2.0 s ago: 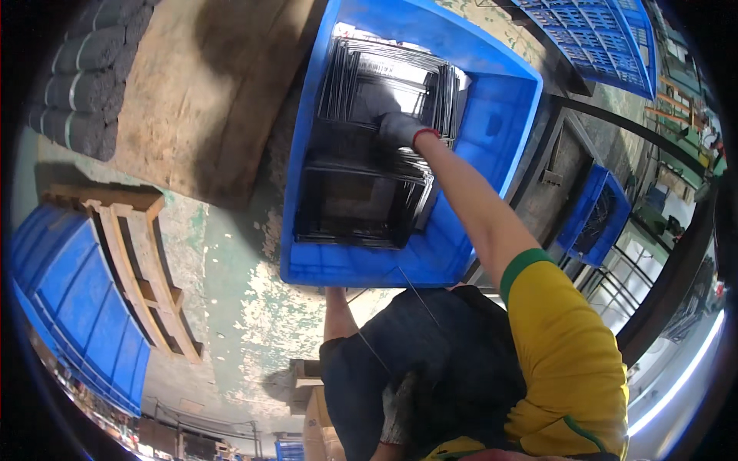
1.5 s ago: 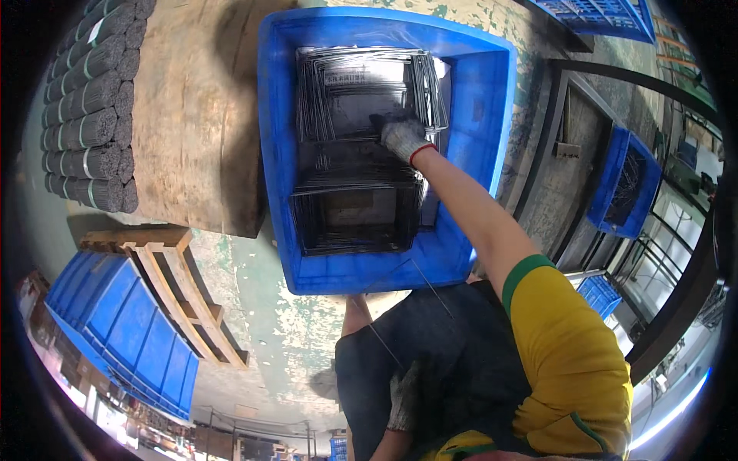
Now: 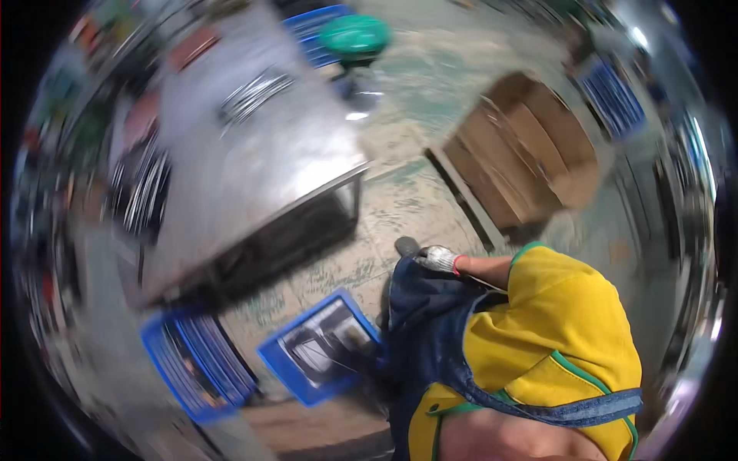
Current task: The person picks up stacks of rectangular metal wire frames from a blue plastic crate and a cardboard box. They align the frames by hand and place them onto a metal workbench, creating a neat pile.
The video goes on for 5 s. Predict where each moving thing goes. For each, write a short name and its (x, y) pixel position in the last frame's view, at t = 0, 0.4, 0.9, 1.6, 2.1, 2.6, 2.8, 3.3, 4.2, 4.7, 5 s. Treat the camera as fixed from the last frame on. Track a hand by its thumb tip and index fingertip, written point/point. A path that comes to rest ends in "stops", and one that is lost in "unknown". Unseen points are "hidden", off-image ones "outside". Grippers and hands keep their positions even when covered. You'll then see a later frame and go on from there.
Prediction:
single thin wire frame: hidden (454, 171) (493, 124) (515, 95) (476, 153) hidden hidden hidden hidden hidden hidden
loose bundle of wire frames: hidden (489, 139) (489, 139) (489, 139) (489, 139) (465, 149) (469, 143) (488, 135) (499, 129) (501, 134) (533, 117)
left hand: (386, 350)/(380, 351) (471, 204)/(471, 214) (518, 107)/(516, 118) (514, 104)/(511, 111) (475, 159)/(465, 159) (469, 173)/(462, 169) (465, 164)/(461, 162) (479, 140)/(473, 145) (506, 133)/(503, 137) (507, 118)/(503, 123) (503, 93)/(502, 97)
right hand: (416, 260)/(421, 260) (493, 242)/(492, 248) (536, 182)/(530, 185) (533, 166)/(529, 172) (486, 184)/(484, 189) (437, 192)/(436, 194) (438, 179)/(437, 183) (472, 135)/(466, 139) (485, 135)/(482, 137) (500, 134)/(496, 137) (537, 140)/(533, 140)

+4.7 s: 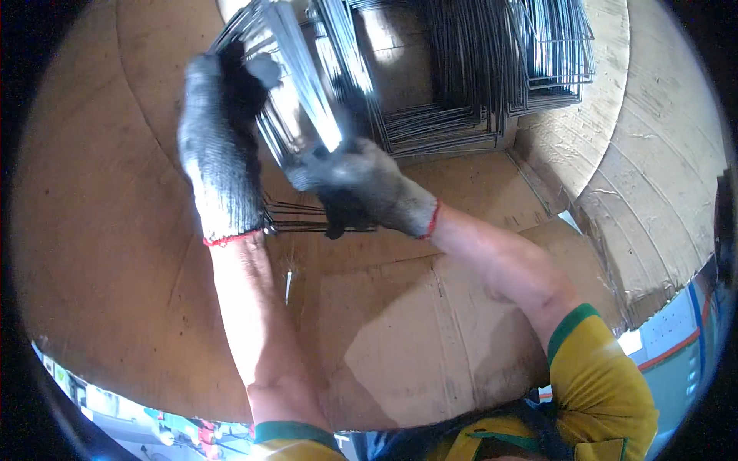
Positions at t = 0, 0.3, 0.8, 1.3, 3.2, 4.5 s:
loose bundle of wire frames: (294, 104) (211, 215) (599, 145) hidden outside (549, 223)
left hand: (202, 74)/(233, 58) (96, 201)/(107, 156) (376, 144)/(353, 128) (337, 146)/(353, 160) outside (348, 142)/(348, 141)
right hand: (304, 169)/(315, 172) (513, 189)/(473, 194) (681, 277)/(678, 249) (612, 309)/(586, 267) (560, 258)/(522, 212) (518, 406)/(491, 388)

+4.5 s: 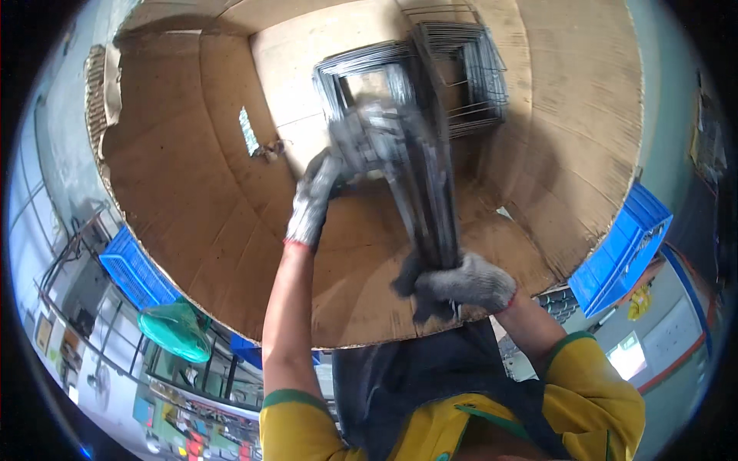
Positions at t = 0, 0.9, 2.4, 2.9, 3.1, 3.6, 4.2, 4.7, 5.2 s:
loose bundle of wire frames: (409, 173) (505, 162) (599, 277) outside (365, 459) outside (333, 457) (324, 450) (328, 449)
thick bundle of wire frames: (363, 83) (371, 108) (419, 385) (397, 444) (373, 450) outside outside (347, 444) (352, 452)
left hand: (328, 157)/(331, 160) (343, 123)/(334, 126) (458, 387)/(435, 362) (419, 460)/(423, 445) outside/(407, 456) outside outside/(342, 457) (350, 440)/(345, 435) (359, 455)/(351, 453)
right hand: (417, 285)/(404, 281) (522, 199)/(503, 201) (537, 365)/(517, 341) (439, 451)/(430, 448) (417, 449)/(407, 441) outside (341, 458)/(345, 454) (331, 451)/(337, 447) (337, 450)/(341, 446)

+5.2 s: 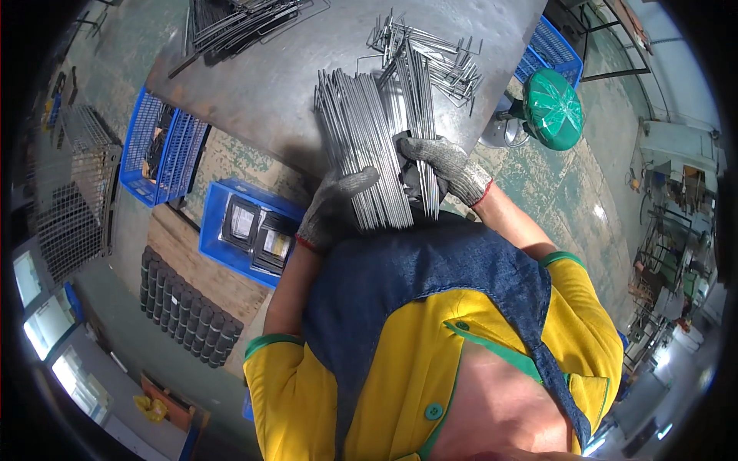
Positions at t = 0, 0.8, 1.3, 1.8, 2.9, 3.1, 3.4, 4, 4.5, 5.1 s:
loose bundle of wire frames: (415, 121) (404, 123) (405, 120) (403, 123) (429, 138) (391, 157) (371, 153) (380, 167) (408, 163) (415, 158)
thick bundle of wire frames: (362, 148) (354, 149) (355, 150) (354, 147) (317, 167) (313, 172) (318, 184) (308, 195) (320, 184) (325, 185)
left hand: (379, 185)/(386, 165) (369, 189)/(374, 171) (366, 189)/(374, 175) (368, 186)/(379, 175) (317, 190)/(337, 181) (326, 194)/(340, 172) (320, 194)/(342, 176) (297, 202)/(327, 192) (304, 200)/(336, 182) (306, 204)/(330, 192)
right hand: (406, 141)/(399, 148) (396, 154)/(389, 156) (401, 149)/(392, 153) (395, 147)/(384, 155) (472, 135)/(452, 121) (438, 160)/(426, 141) (415, 147)/(392, 127) (440, 135)/(414, 139) (447, 147)/(435, 155) (443, 142)/(409, 156)

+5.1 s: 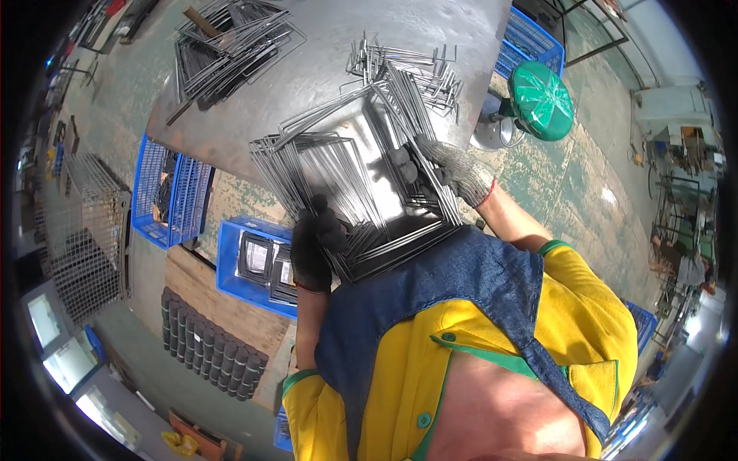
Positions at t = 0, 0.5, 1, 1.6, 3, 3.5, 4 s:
loose bundle of wire frames: (398, 156) (416, 148) (417, 134) (395, 160) (401, 166) stops
thick bundle of wire frames: (317, 194) (311, 190) (332, 180) (355, 176) stops
left hand: (302, 214)/(322, 200) (293, 215)/(315, 202) (340, 182)/(357, 179) (371, 202)/(384, 196) (350, 207)/(367, 196) (348, 214)/(362, 204) (347, 214)/(362, 202)
right hand: (421, 135)/(392, 154) (422, 148)/(402, 154) (427, 147)/(401, 149) (384, 175)/(383, 182) (416, 173)/(415, 179) (426, 173)/(419, 178) (417, 175)/(414, 178)

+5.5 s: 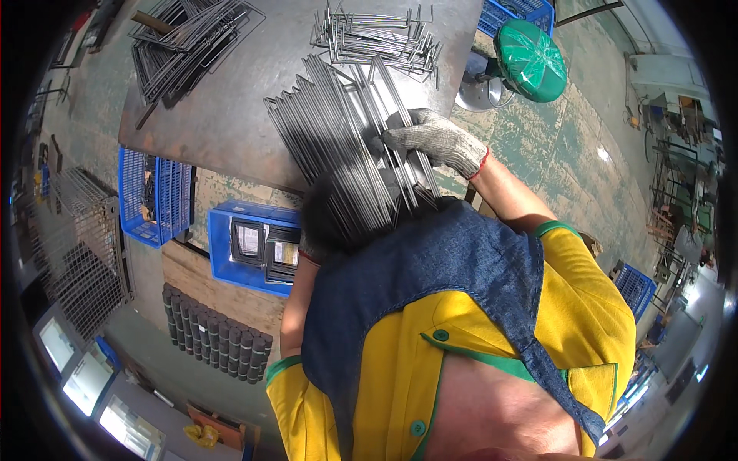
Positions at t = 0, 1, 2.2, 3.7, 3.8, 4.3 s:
left hand: (315, 179)/(344, 170) (332, 177)/(347, 166) (327, 181)/(345, 170) (321, 183)/(344, 170) (321, 181)/(350, 166) (326, 178)/(365, 160)
right hand: (389, 134)/(384, 137) (369, 149)/(377, 149) (382, 143)/(378, 135) stops

